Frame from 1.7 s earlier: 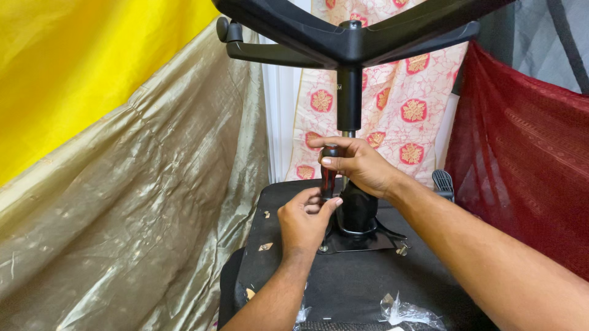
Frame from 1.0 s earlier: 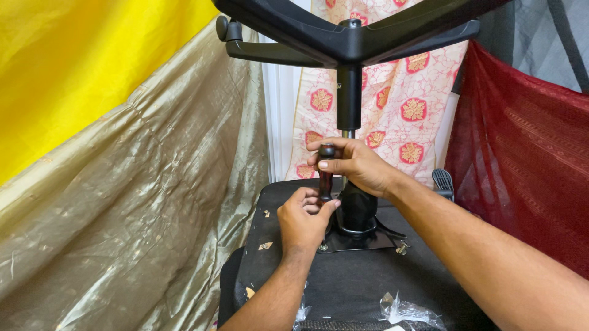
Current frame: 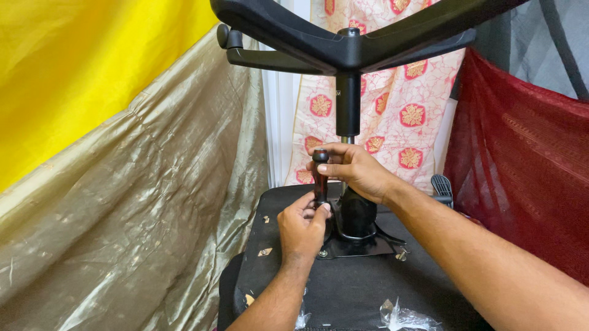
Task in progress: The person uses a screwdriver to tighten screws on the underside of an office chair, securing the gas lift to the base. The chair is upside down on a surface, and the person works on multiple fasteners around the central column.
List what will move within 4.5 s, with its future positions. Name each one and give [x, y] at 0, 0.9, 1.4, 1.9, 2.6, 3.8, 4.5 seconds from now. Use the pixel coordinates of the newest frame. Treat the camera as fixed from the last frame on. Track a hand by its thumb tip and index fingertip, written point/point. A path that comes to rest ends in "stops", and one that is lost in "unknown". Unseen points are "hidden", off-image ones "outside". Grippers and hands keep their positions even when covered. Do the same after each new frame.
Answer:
left hand: [326, 207]/[322, 190] [329, 206]/[324, 193] [334, 204]/[324, 193] [331, 208]/[325, 196] [335, 217]/[327, 198] [328, 198]/[316, 195] [321, 198]/[328, 198]
right hand: [320, 169]/[311, 154] [325, 164]/[311, 149] [320, 167]/[312, 150] [324, 165]/[313, 141] [321, 171]/[313, 151] [314, 171]/[308, 161] [319, 167]/[312, 160]

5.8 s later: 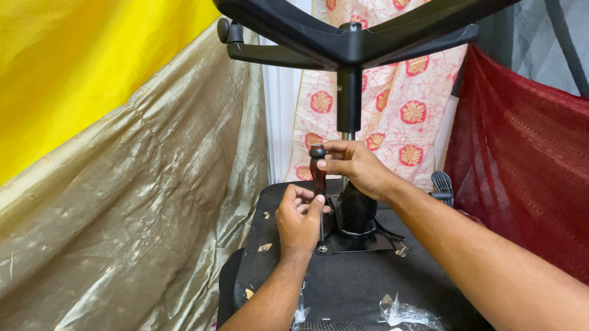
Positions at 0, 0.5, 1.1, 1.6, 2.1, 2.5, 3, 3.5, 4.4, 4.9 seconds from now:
left hand: [320, 196]/[312, 196] [335, 202]/[313, 195] [332, 200]/[318, 194] [327, 201]/[318, 197] [322, 206]/[322, 194] [333, 206]/[321, 194] [326, 197]/[324, 192] [331, 202]/[316, 198] [328, 197]/[319, 197] [329, 198]/[310, 199]
right hand: [319, 165]/[312, 155] [318, 165]/[311, 154] [322, 164]/[312, 154] [317, 170]/[312, 165] [326, 159]/[314, 148] [319, 161]/[313, 148] [328, 155]/[316, 139] [323, 165]/[316, 152] [321, 167]/[314, 155] [321, 170]/[316, 156]

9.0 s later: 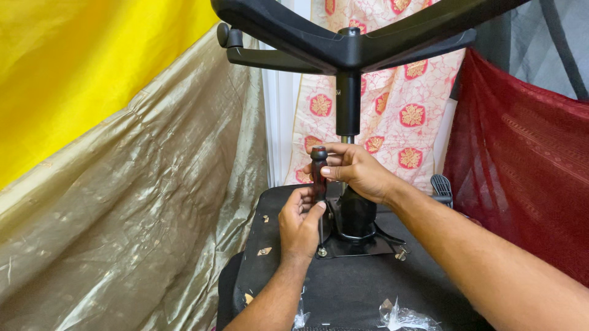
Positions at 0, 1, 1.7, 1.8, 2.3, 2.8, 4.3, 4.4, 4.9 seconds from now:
right hand: [324, 172]/[312, 152] [322, 167]/[310, 157] [315, 177]/[306, 166] [315, 178]/[306, 167] [320, 169]/[310, 167] [316, 173]/[308, 163] [318, 178]/[309, 166] [320, 177]/[309, 163] [324, 167]/[310, 157]

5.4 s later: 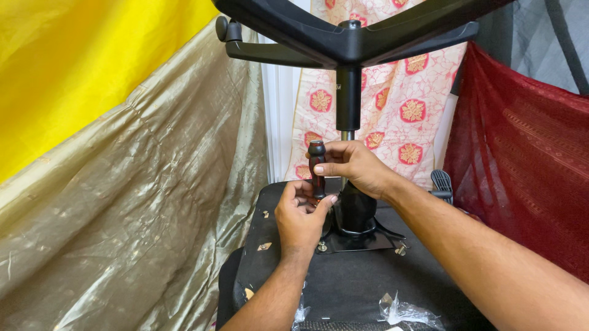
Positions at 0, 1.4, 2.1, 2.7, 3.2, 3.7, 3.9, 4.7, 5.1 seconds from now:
left hand: [334, 196]/[315, 188] [318, 198]/[317, 188] [331, 197]/[318, 188] [320, 193]/[322, 187] [330, 200]/[317, 193] [321, 196]/[318, 190] [323, 199]/[324, 189] [328, 198]/[321, 186] [322, 198]/[321, 185]
right hand: [319, 170]/[312, 159] [322, 166]/[310, 155] [318, 167]/[312, 162] [325, 158]/[313, 146] [320, 167]/[311, 157] [320, 171]/[309, 155] [325, 167]/[311, 149] [320, 166]/[311, 152] [325, 160]/[312, 148]

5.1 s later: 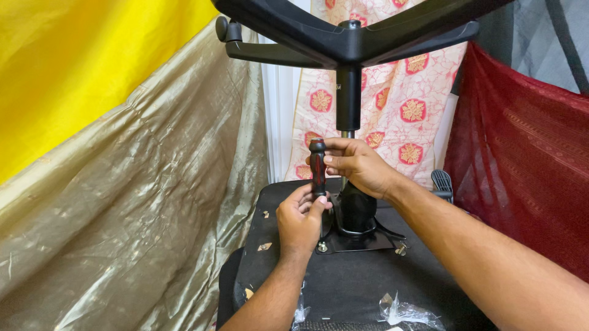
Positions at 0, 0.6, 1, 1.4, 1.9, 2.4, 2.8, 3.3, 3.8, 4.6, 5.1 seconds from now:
right hand: [325, 160]/[313, 148] [317, 172]/[309, 156] [320, 172]/[313, 153] [324, 165]/[313, 149] [324, 164]/[315, 146] [324, 164]/[314, 144] [318, 171]/[311, 151] [321, 166]/[311, 146] [321, 163]/[313, 145] [324, 164]/[312, 143] [319, 168]/[311, 147]

